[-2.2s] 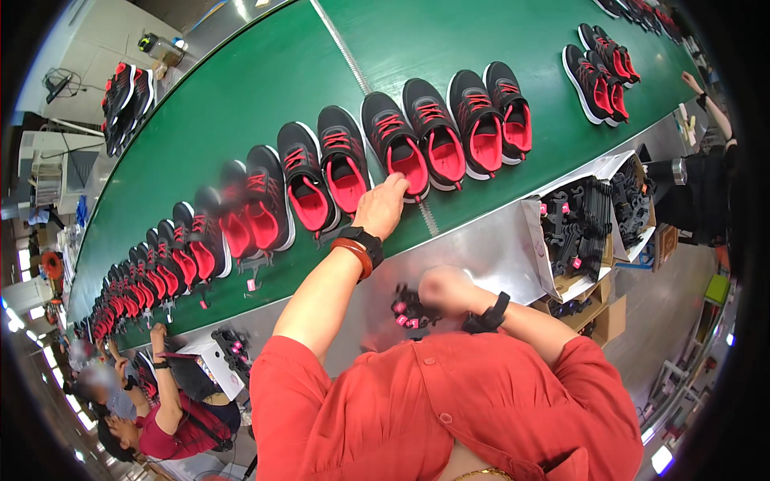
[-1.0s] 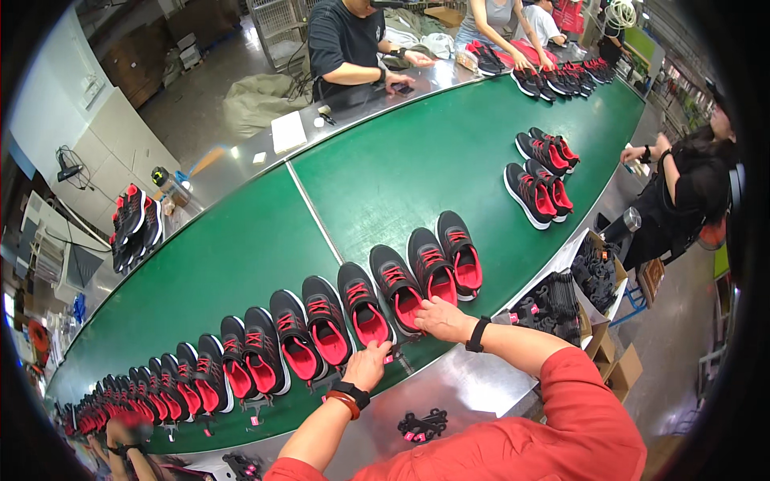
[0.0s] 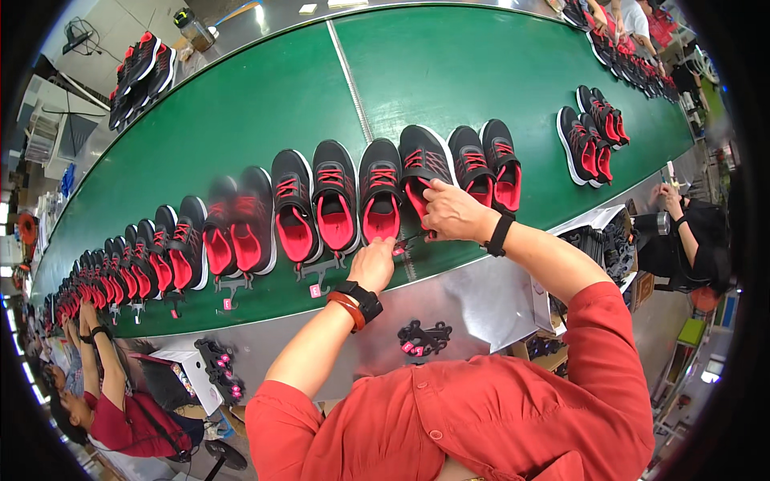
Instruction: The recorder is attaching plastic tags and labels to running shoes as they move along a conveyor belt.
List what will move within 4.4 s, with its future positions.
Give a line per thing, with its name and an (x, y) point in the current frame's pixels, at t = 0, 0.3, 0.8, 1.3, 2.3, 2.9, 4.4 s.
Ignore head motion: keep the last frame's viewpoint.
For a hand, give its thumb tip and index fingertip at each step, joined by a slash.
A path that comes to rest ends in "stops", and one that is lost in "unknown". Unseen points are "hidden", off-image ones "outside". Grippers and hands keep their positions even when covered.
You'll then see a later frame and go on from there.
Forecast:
black and red running shoe: (427, 172) (438, 168) (395, 199) stops
black and red running shoe: (472, 166) (472, 166) (472, 166) (468, 183) (453, 186) (446, 192) (433, 191)
black and red running shoe: (502, 165) (502, 165) (502, 165) (502, 165) (502, 165) (502, 165) (478, 173)
black plastic hanger tag with pink label: (402, 249) (413, 246) (423, 263) stops
black plastic hanger tag with pink label: hidden hidden hidden (413, 330) (442, 263) (427, 265) (451, 239)
left hand: (383, 253)/(389, 245) (390, 255)/(403, 242) (386, 247)/(404, 228) (445, 232)/(453, 223) (436, 239)/(438, 232) (430, 238)/(433, 233) (439, 248)/(447, 237)
right hand: (432, 241)/(438, 227) (419, 229)/(432, 221) (432, 324)/(431, 318) (432, 327)/(432, 323) (457, 273)/(450, 266) (442, 268)/(439, 273) (478, 233)/(483, 220)

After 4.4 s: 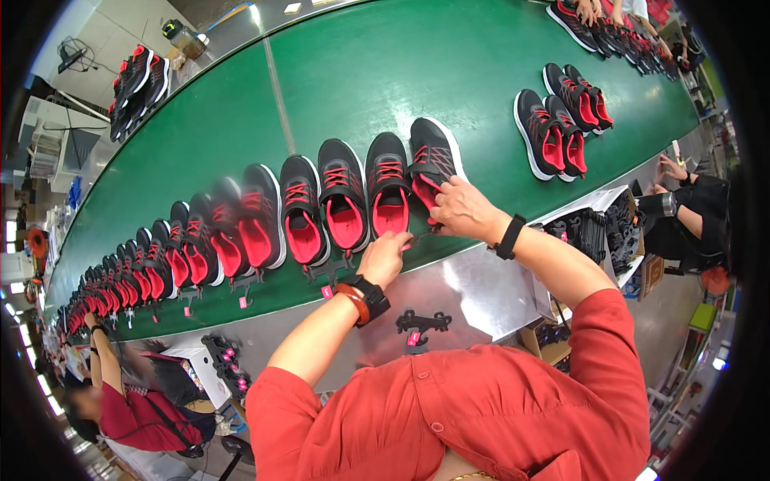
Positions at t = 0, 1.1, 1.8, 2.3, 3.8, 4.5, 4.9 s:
black and red running shoe: (389, 186) (355, 197) (350, 200) (359, 192) (356, 201) stops
black and red running shoe: (436, 162) (395, 187) stops
black and red running shoe: (538, 135) (538, 135) (538, 135) (450, 164) (444, 168) (430, 174) (419, 179)
black and red running shoe: (565, 137) (565, 137) (565, 137) (484, 163) (476, 170) (469, 172) (470, 181)
pair of black and red running shoes: (577, 99) (569, 99) (573, 126) (519, 140) (523, 157) stops
black plastic hanger tag with pink label: (413, 238) (396, 264) (396, 264) (396, 264) hidden hidden hidden
black plastic hanger tag with pink label: hidden hidden hidden (433, 320) (451, 234) (444, 234) (450, 232)
left hand: (398, 249)/(408, 237) (374, 268)/(378, 257) (368, 266)/(374, 255) (374, 255)/(380, 247) (438, 216)/(441, 207) (441, 230)/(452, 218) (428, 234)/(435, 227)
right hand: (442, 231)/(446, 216) (568, 111)/(584, 109) (577, 143)/(580, 134) (526, 158)/(528, 145) (455, 242)/(452, 254) (487, 220)/(479, 203) (478, 232)/(488, 219)

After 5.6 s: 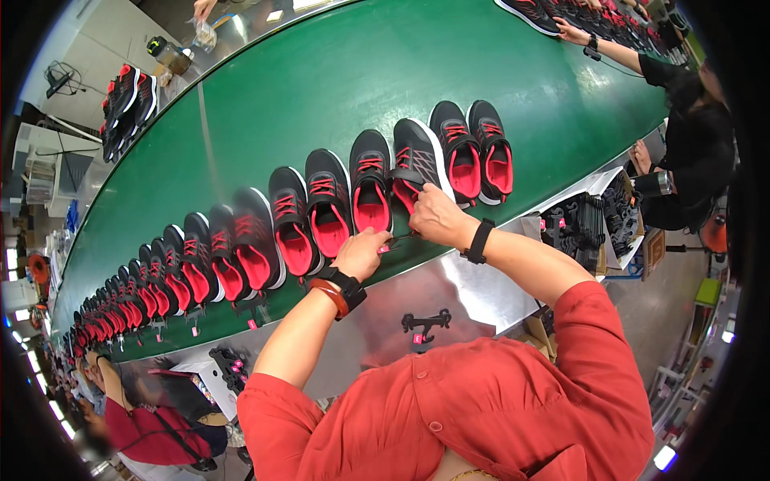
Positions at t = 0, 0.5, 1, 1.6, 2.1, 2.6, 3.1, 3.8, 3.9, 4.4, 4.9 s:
black and red running shoe: (371, 184) (358, 189) (392, 177) hidden hidden hidden hidden hidden hidden hidden hidden
black and red running shoe: (420, 165) (398, 183) hidden hidden hidden hidden hidden hidden hidden hidden hidden
pair of black and red running shoes: (473, 152) (473, 152) (472, 159) (466, 160) (451, 165) (448, 167) (434, 172) (420, 174) (419, 175) stops
black plastic hanger tag with pink label: (395, 240) (377, 258) hidden hidden hidden hidden hidden hidden hidden hidden hidden
black plastic hanger tag with pink label: (425, 323) (425, 323) (411, 317) (466, 224) (438, 241) (437, 249) (434, 225) (426, 228) (425, 229) (419, 231) (403, 248)
left hand: (375, 248)/(388, 238) (346, 258)/(367, 235) (422, 212)/(431, 197) (423, 209)/(428, 202) (414, 221)/(417, 210) (420, 245)/(437, 222) (407, 237)/(418, 222) (388, 239)/(397, 227) (387, 238)/(397, 229) (395, 246)/(404, 232) (387, 252)/(402, 234)
right hand: (420, 229)/(426, 228) (414, 268)/(410, 258) (412, 311)/(412, 306) (469, 242)/(463, 231) (440, 253)/(433, 250) (434, 246)/(432, 248) (459, 221)/(447, 210) (434, 223)/(441, 211) (432, 220)/(438, 215) (439, 228)/(446, 215) (430, 227)/(428, 216)

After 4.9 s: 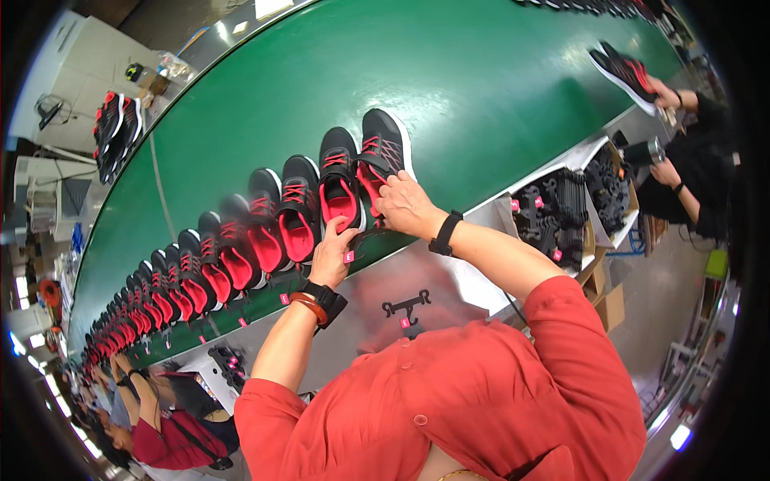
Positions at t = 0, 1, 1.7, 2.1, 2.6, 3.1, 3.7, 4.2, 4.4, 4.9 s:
pair of black and red running shoes: (365, 171) (351, 186) stops
black running shoe with black laces: hidden (579, 115) (579, 115) (579, 115) (548, 85) (550, 84) (544, 86) (534, 89) (513, 96) (523, 93)
black plastic hanger tag with pink label: (405, 307) (431, 285) (547, 252) hidden hidden hidden hidden hidden hidden hidden
left hand: (347, 249)/(360, 230) outside outside outside (478, 253)/(501, 244) (487, 219)/(500, 218) (491, 205)/(502, 205) (487, 206)/(497, 204) (485, 207)/(495, 207) (555, 179)/(562, 184)
right hand: (390, 220)/(387, 209) (437, 294)/(435, 281) (543, 265)/(549, 254) (580, 152)/(585, 140) (569, 132)/(563, 123) (567, 138)/(553, 121) (560, 139)/(556, 124) (557, 147)/(545, 130) (555, 150)/(540, 134) (557, 132)/(553, 112)

